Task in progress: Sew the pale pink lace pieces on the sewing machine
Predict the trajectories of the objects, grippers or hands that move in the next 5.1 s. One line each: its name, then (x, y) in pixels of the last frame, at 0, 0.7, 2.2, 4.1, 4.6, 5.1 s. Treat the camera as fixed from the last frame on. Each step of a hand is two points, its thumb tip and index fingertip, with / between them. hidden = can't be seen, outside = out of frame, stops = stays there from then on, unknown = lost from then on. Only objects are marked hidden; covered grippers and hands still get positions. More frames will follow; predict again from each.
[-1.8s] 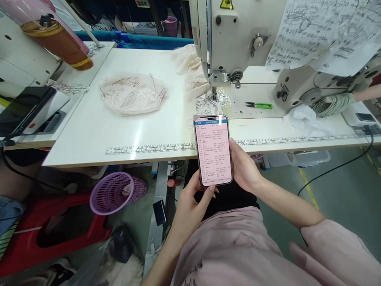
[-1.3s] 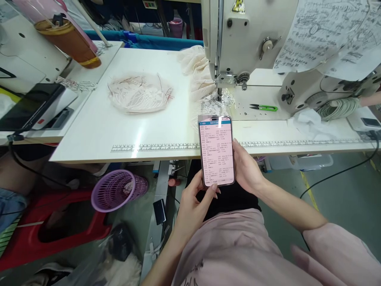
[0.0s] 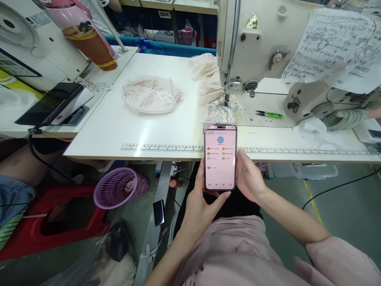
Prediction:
smartphone: (220, 157) (229, 163) (314, 138) hidden hidden hidden
white cloth: (320, 135) (320, 135) (374, 116) hidden hidden (308, 137)
left hand: (226, 191)/(202, 160) (233, 195)/(207, 160) (314, 145)/(320, 126) (143, 230)/(137, 224) (127, 267)/(118, 265) (195, 159)/(205, 153)
right hand: (239, 148)/(221, 144) (246, 156)/(226, 155) outside unknown

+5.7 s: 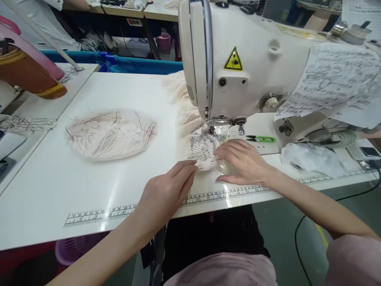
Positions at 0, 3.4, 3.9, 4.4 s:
left hand: (193, 176)/(198, 170) outside unknown

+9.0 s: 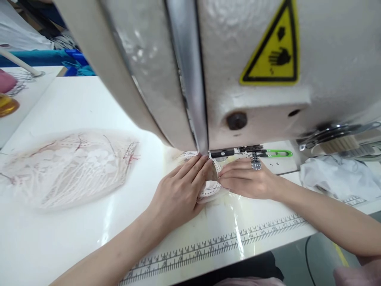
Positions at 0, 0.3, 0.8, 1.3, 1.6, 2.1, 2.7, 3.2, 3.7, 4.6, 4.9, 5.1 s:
pale pink lace piece: (207, 180) (208, 180) (209, 180) (210, 180) (211, 178) (214, 178) (203, 179) (205, 177) (207, 175) (207, 171) (207, 172) (203, 172)
left hand: (213, 191)/(212, 162) (213, 192)/(213, 163) (212, 190)/(213, 163) (213, 188)/(213, 161) (213, 187)/(214, 161) (209, 183)/(217, 166) (192, 181)/(206, 173) (195, 176)/(205, 169) (200, 179)/(209, 160) (208, 178)/(214, 161) (200, 182)/(212, 167) (196, 182)/(210, 167)
right hand: (224, 184)/(222, 186) (223, 186)/(221, 187) (223, 186)/(221, 187) (224, 183)/(221, 185) (226, 180)/(222, 181) (228, 175)/(222, 176) (217, 179)/(210, 185) (219, 173)/(211, 178) (224, 168)/(214, 171) (223, 164)/(213, 165) (226, 165)/(212, 166) (223, 167)/(208, 170)

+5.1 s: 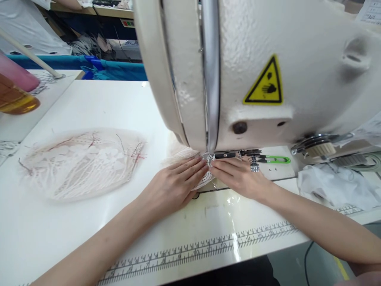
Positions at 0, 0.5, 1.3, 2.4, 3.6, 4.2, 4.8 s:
pale pink lace piece: (205, 173) (203, 171) (206, 170) (205, 165) (197, 159) stops
left hand: (198, 182)/(212, 169) (199, 181)/(210, 167) (206, 180)/(211, 167) (212, 177)/(214, 161) (204, 178)/(214, 166) (202, 176)/(212, 166) (206, 175)/(213, 163)
right hand: (224, 170)/(210, 172) (220, 173)/(211, 177) (227, 169)/(216, 174) (229, 162)/(219, 162) (221, 170)/(213, 174) (220, 171)/(212, 174) (225, 167)/(214, 170)

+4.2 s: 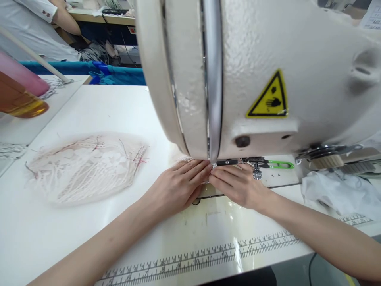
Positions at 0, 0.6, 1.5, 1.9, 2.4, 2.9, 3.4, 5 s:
pale pink lace piece: (199, 164) (199, 163) (197, 159) (195, 159) (190, 160) (187, 162) (186, 160) (197, 147)
left hand: (203, 181)/(214, 171) (208, 180)/(214, 168) (210, 180)/(216, 165) (211, 179)/(216, 165) (211, 182)/(216, 169) (211, 184)/(216, 170) (207, 179)/(212, 170) (179, 138)/(191, 130)
right hand: (222, 176)/(213, 179) (227, 173)/(215, 175) (225, 164)/(216, 166) (227, 167)/(216, 166) (231, 170)/(218, 168) (230, 177)/(215, 170) (228, 177)/(214, 168) (232, 174)/(225, 168)

